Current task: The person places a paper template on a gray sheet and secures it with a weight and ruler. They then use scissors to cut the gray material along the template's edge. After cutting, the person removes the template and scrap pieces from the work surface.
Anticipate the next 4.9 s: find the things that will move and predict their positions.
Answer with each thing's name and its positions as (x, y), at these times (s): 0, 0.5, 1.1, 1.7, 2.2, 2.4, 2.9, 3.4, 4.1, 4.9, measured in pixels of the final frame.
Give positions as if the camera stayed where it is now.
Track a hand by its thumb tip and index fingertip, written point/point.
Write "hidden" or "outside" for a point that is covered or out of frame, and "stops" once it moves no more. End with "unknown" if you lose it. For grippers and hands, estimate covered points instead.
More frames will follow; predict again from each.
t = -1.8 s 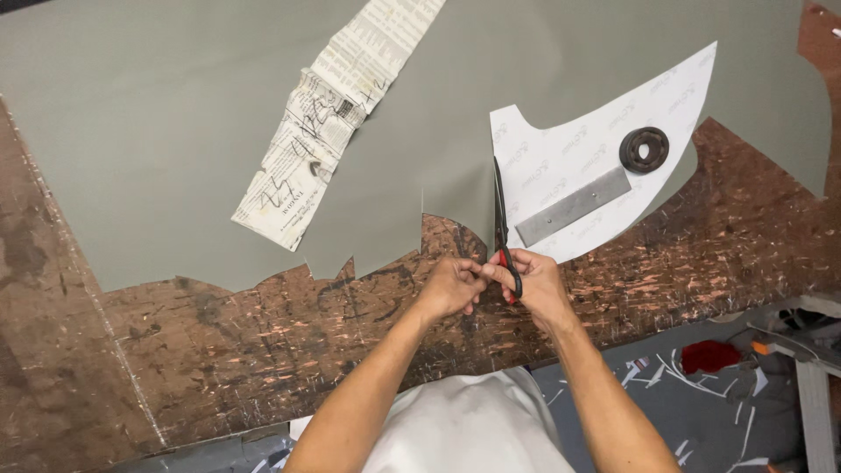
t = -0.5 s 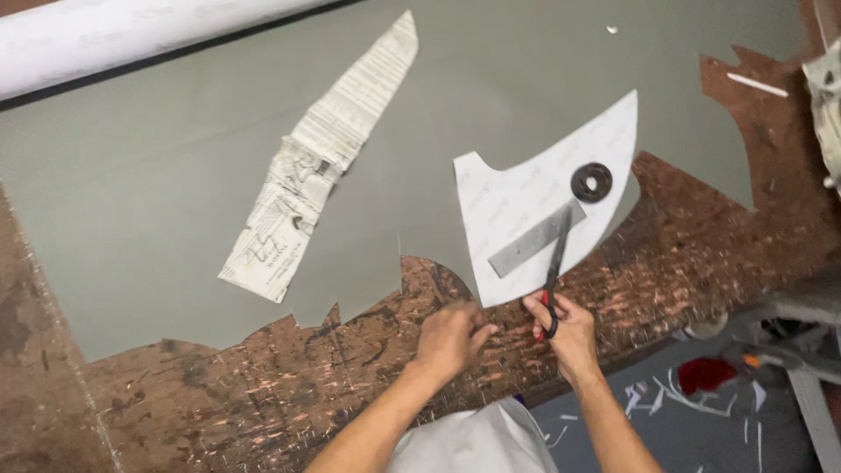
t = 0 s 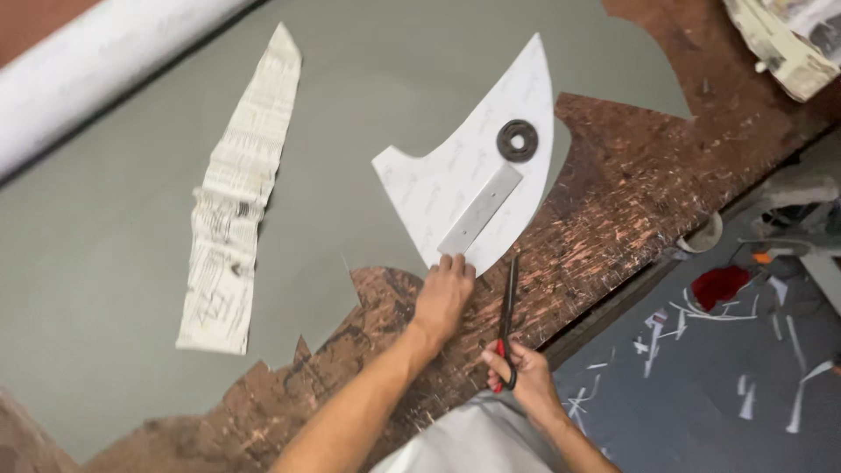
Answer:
red and black scissors: (506, 328) (480, 301) (483, 295) (482, 285) (484, 287) (485, 287) (495, 282) (508, 273) (523, 260) (542, 231)
left hand: (450, 298)/(462, 275) (462, 285)/(461, 279) (488, 236)/(519, 221) (490, 241)/(523, 223) (491, 239)/(523, 222) (492, 238)/(522, 221) (488, 238)/(521, 210) (488, 236)/(509, 198) (480, 248)/(499, 191) (494, 237)/(504, 203)
right hand: (487, 355)/(487, 351) (455, 316)/(456, 316) (451, 309)/(455, 315) (454, 296)/(453, 298) (454, 296)/(454, 301) (454, 297)/(457, 303) (464, 292)/(471, 297) (479, 287)/(485, 290) (497, 276)/(501, 278) (518, 252)/(524, 256)

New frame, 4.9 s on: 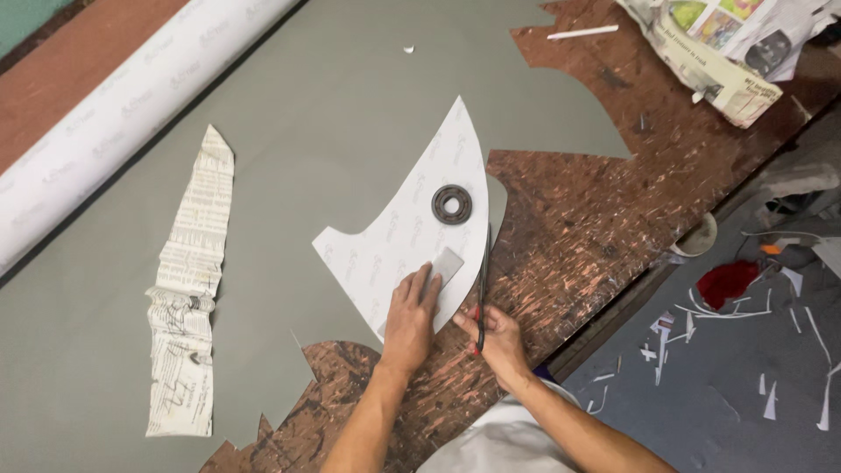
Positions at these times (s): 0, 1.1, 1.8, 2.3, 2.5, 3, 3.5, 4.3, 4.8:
red and black scissors: (482, 294) (486, 293) (485, 293) (487, 292) (487, 290) (489, 285) (488, 286) (490, 281) (493, 269)
left hand: (431, 308)/(436, 275) (479, 200)/(466, 174) (466, 199)/(473, 168) (484, 191)/(471, 156) (485, 192)/(471, 156) (484, 190)/(472, 155) (482, 188)/(471, 157) (481, 186)/(472, 157) (475, 181)/(471, 155)
right hand: (458, 319)/(467, 319) (461, 320)/(472, 321) (463, 320)/(474, 321) (463, 319)/(474, 321) (464, 316)/(475, 318) (466, 313)/(476, 312) (468, 312)/(477, 312) (467, 307)/(480, 308) (473, 295)/(483, 295)

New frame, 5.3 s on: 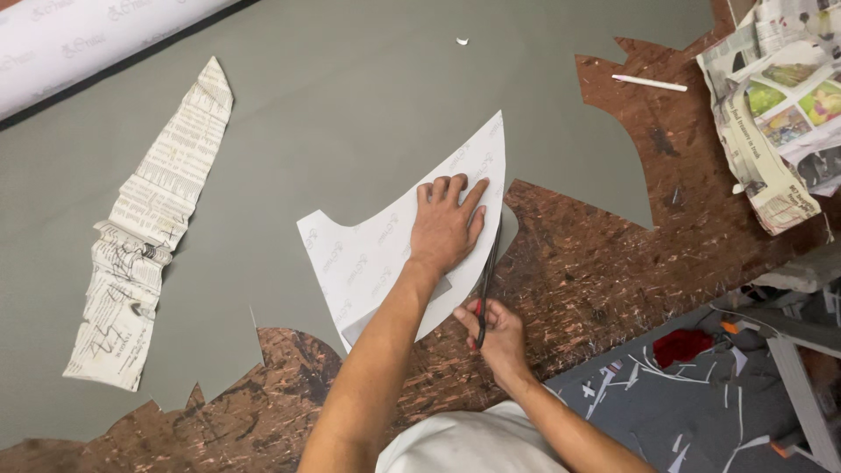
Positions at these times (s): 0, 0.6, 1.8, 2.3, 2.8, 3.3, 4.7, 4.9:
red and black scissors: (485, 289) (492, 274) (495, 272) (495, 266) (497, 261) (500, 256) (515, 219) (515, 206)
right hand: (458, 313)/(467, 314) (468, 296)/(476, 296) (472, 296)/(477, 295) (472, 286)/(480, 288) (472, 285)/(480, 285) (475, 279)/(485, 281) (490, 246)/(500, 245) (494, 237)/(502, 235)

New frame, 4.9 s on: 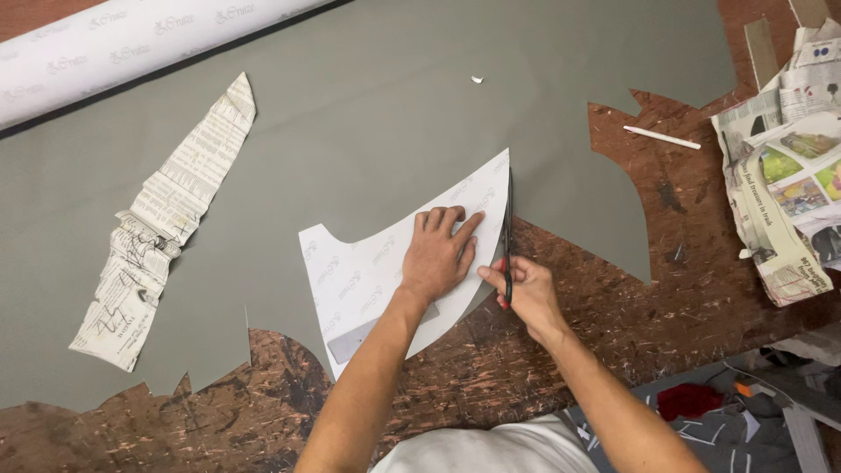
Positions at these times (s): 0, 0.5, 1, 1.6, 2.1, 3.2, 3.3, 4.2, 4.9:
red and black scissors: (507, 247) (512, 233) (514, 224) (515, 226) (514, 229) (545, 209) (563, 185) (568, 103) (551, 117)
left hand: (473, 241)/(480, 213) (473, 240)/(480, 212) (476, 240)/(482, 212) (475, 242)/(482, 216) (474, 246)/(466, 237) (498, 214)/(486, 195) (500, 214)/(487, 192) (501, 211)/(491, 175) (499, 210)/(479, 189)
right hand: (482, 274)/(492, 273) (486, 257)/(498, 257) (490, 251)/(501, 253) (497, 254)/(503, 250) (496, 255)/(502, 252) (550, 236)/(533, 237) (583, 215)/(563, 222) (613, 108)/(594, 101) (598, 123)/(579, 113)

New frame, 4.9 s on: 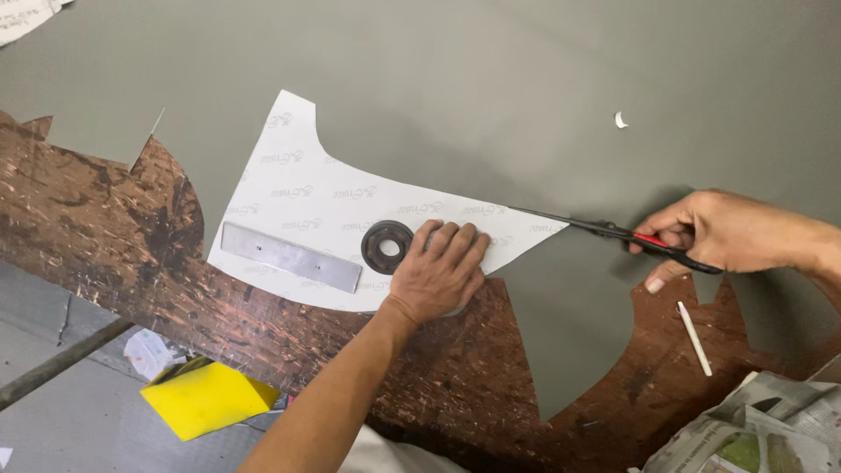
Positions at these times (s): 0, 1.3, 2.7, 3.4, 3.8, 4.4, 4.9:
red and black scissors: (618, 233) (535, 214) (464, 204) (413, 217) (397, 233) (356, 233) (334, 225)
left hand: (480, 267)/(482, 232) (411, 243)/(395, 216) (317, 201)/(309, 173) (282, 158)/(277, 120) (282, 159)/(283, 115) stops
right hand: (648, 290)/(645, 255) (552, 275)/(559, 234) (466, 260)/(480, 220) (406, 276)/(433, 240) (384, 288)/(413, 265) (331, 292)/(358, 278) (304, 281)/(331, 273)

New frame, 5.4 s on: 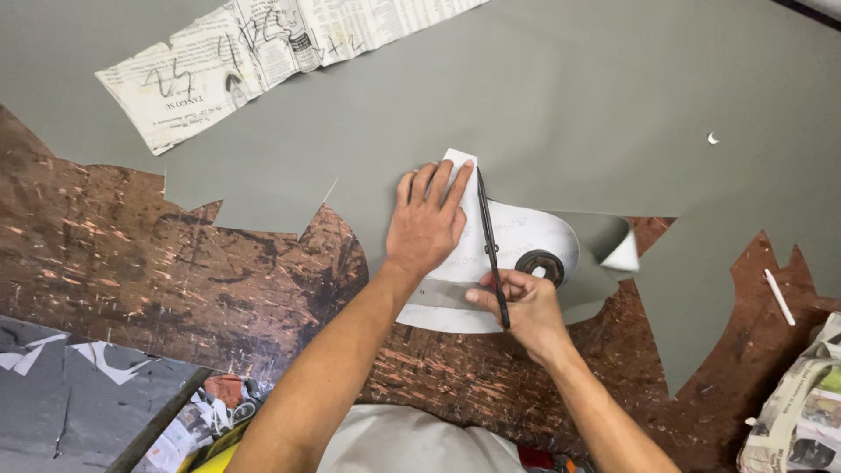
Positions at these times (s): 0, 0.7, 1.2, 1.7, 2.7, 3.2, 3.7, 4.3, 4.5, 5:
red and black scissors: (493, 251) (488, 243) (544, 199) (553, 181) (541, 175) (613, 213) (685, 394) (757, 427) (756, 426) (773, 457)
white curved paper template: (499, 250) (499, 250) (499, 250) (499, 250) (499, 250) (499, 250) (525, 263) (489, 260) (495, 273) (483, 293)
round black bearing weight: (539, 269) (539, 269) (539, 269) (539, 269) (539, 269) (539, 269) (542, 283) (519, 266) (527, 272) (509, 266)
flat metal ruler: (447, 293) (447, 293) (447, 293) (447, 293) (447, 293) (447, 293) (487, 324) (456, 324) (467, 339) (493, 357)
left hand: (458, 208)/(467, 165) (462, 208)/(472, 164) (460, 209)/(467, 166) (460, 208)/(465, 164) (460, 210)/(467, 168) (454, 209)/(460, 160) (475, 223)/(482, 177) (409, 295)/(384, 261) (422, 317)/(398, 282) (452, 372)/(422, 365)
right hand: (470, 295)/(479, 286) (462, 285)/(470, 277) (561, 253)/(556, 235) (571, 230)/(571, 203) (558, 225)/(557, 195) (581, 257)/(607, 227) (633, 395)/(664, 391) (701, 437)/(738, 425) (702, 437)/(722, 432) (642, 398)/(659, 370)

